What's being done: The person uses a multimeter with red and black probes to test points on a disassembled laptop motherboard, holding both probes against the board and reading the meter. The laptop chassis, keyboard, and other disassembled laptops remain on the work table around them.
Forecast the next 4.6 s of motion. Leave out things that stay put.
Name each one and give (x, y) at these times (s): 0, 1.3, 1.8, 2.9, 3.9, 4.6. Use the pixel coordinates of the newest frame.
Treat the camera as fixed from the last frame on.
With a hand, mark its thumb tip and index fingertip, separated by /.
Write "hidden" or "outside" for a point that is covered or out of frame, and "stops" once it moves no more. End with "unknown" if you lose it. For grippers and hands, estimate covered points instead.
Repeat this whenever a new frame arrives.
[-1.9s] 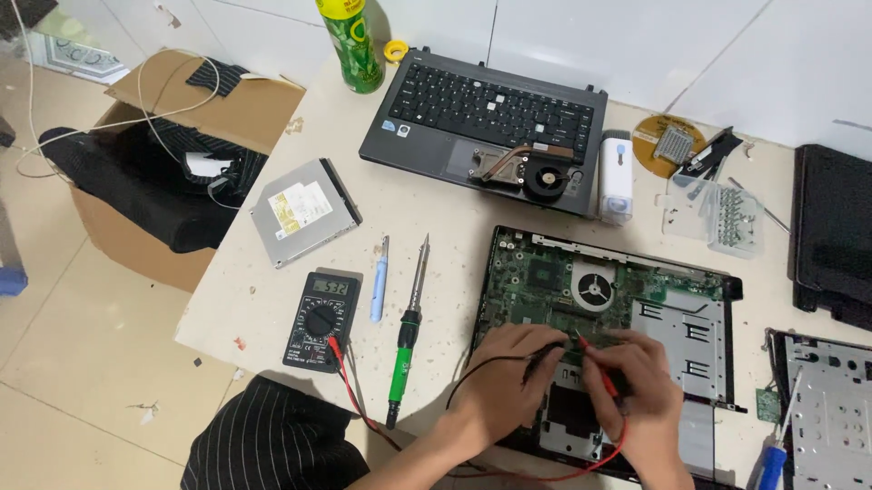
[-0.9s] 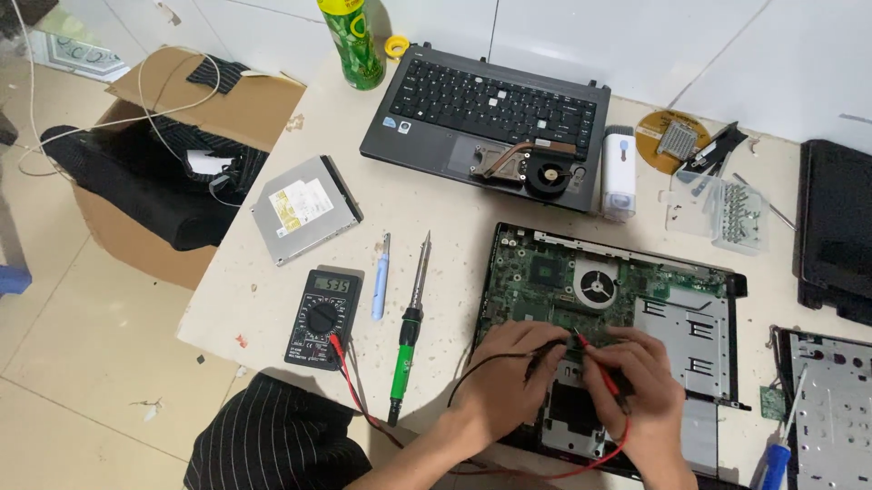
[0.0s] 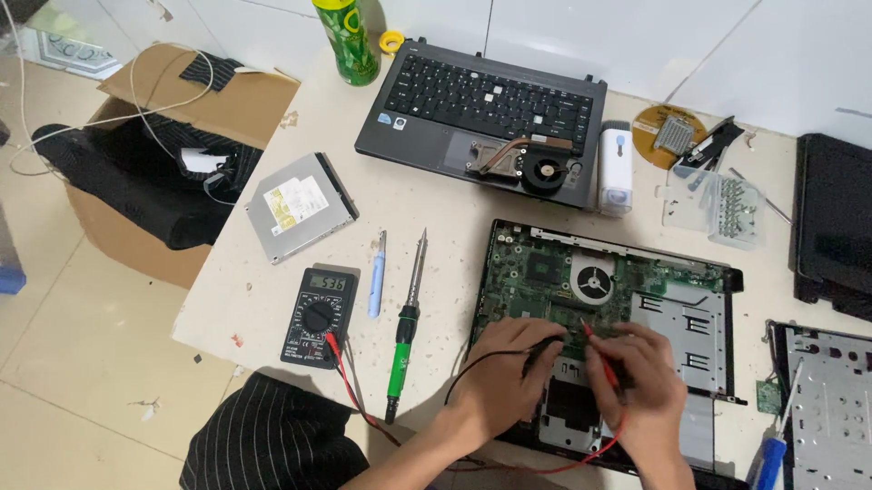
red multimeter probe: (605, 363) (610, 366) (638, 373) (671, 383) (616, 375) (617, 373)
black multimeter probe: (541, 346) (547, 382) (568, 415) (554, 369) (575, 422) (571, 426)
left hand: (557, 346)/(564, 332) (582, 371)/(572, 365) (603, 409)/(579, 409) (574, 373)/(586, 351) (605, 411)/(586, 415) (602, 412)/(579, 418)
right hand: (592, 350)/(596, 347) (604, 348)/(609, 350) (652, 354)/(633, 370) (662, 355)/(677, 361) (620, 349)/(614, 365) (624, 349)/(617, 363)

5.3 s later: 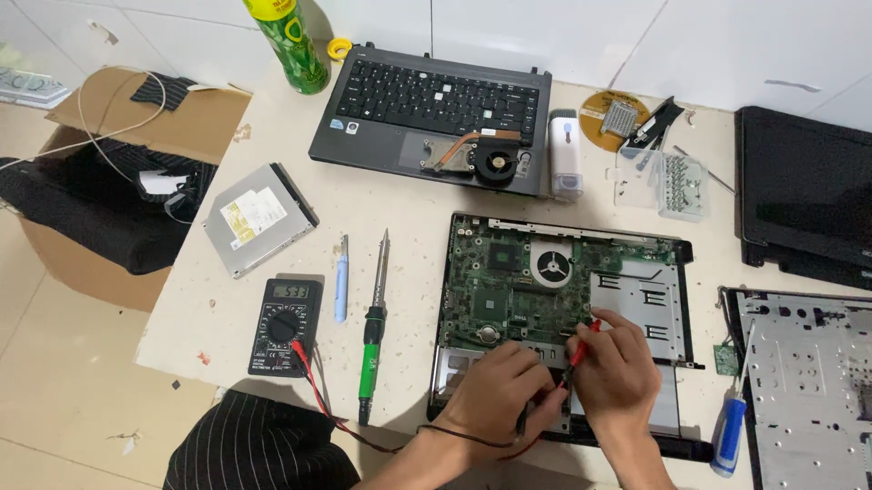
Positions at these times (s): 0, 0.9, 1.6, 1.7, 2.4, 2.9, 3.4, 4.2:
red multimeter probe: (582, 348) (578, 352) (589, 353) (590, 354) (590, 367) stops
right hand: (585, 326)/(580, 340) (579, 330)/(573, 349) (589, 332)/(580, 340) (588, 334)/(578, 347) (600, 359)/(588, 366) (604, 366)/(589, 366) (600, 364)/(586, 367) (599, 366)/(577, 368)

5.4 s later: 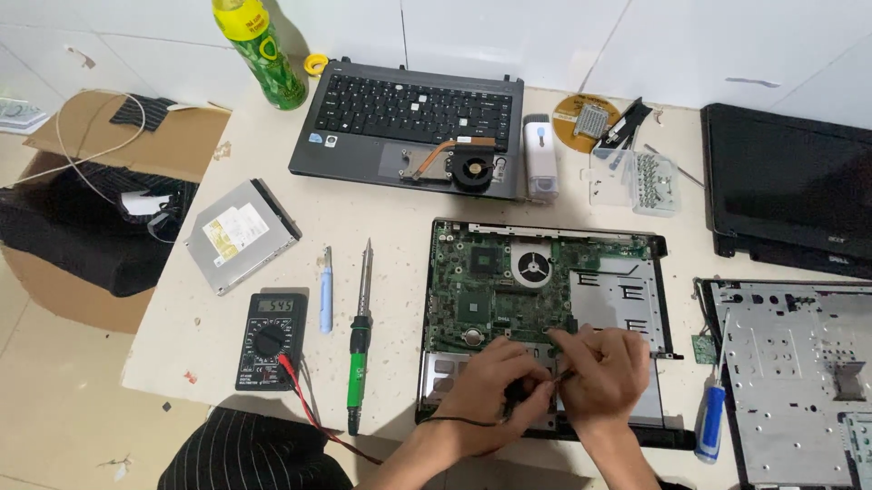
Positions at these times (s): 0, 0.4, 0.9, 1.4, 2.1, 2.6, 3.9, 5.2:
red multimeter probe: (578, 365) (577, 361) (598, 348) (575, 349) (572, 347) (584, 335) (606, 363) (570, 344)
black multimeter probe: (519, 389) (518, 388) (480, 337) (493, 344) (497, 346) (511, 336) (510, 349) (493, 344)
left hand: (549, 384)/(544, 390) (559, 393)/(550, 373) (502, 329)/(508, 321) (515, 338)/(518, 317) (515, 341)/(520, 318) (498, 340)/(524, 317) (530, 343)/(528, 329) (516, 339)/(521, 326)
right hand: (589, 326)/(551, 331) (557, 331)/(565, 319) (586, 321)/(582, 338) (552, 324)/(558, 346) (554, 324)/(556, 346) (568, 306)/(571, 327) (604, 347)/(595, 366) (548, 323)/(551, 345)

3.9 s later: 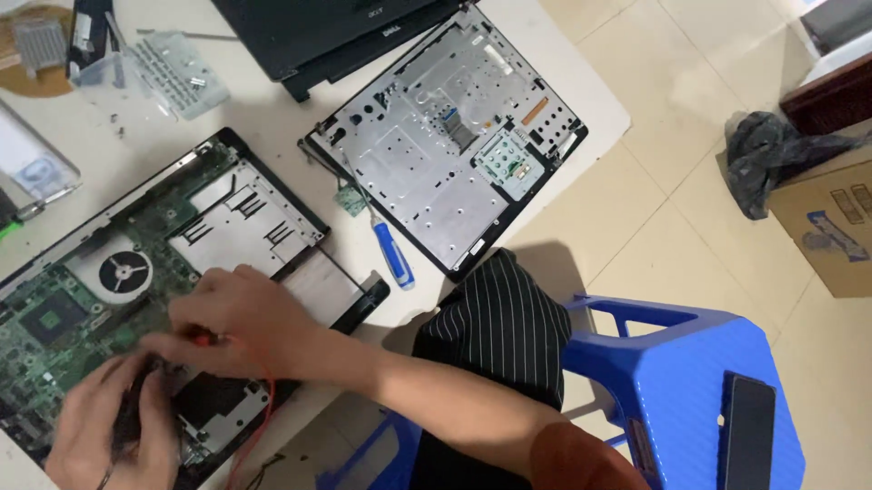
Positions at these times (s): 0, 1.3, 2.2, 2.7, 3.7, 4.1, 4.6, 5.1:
red multimeter probe: (199, 339) (174, 342) (169, 338) (169, 335) (168, 340) (164, 327) (159, 333) (169, 406)
black multimeter probe: (132, 402) (75, 435) (74, 428) (78, 428) (85, 424) (92, 423) (99, 421) (72, 478)
left hand: (152, 372)/(142, 357) (94, 405)/(94, 384) (88, 404)/(86, 380) (90, 404)/(90, 383) (102, 401)/(99, 376) (104, 400)/(101, 376) (113, 397)/(105, 373) (89, 429)/(76, 419)
right hand: (152, 343)/(208, 342) (127, 347)/(160, 360) (127, 341)/(152, 359) (129, 338)/(148, 355) (125, 338)/(169, 353) (117, 335)/(144, 345) (111, 341)/(136, 347) (130, 425)/(143, 413)

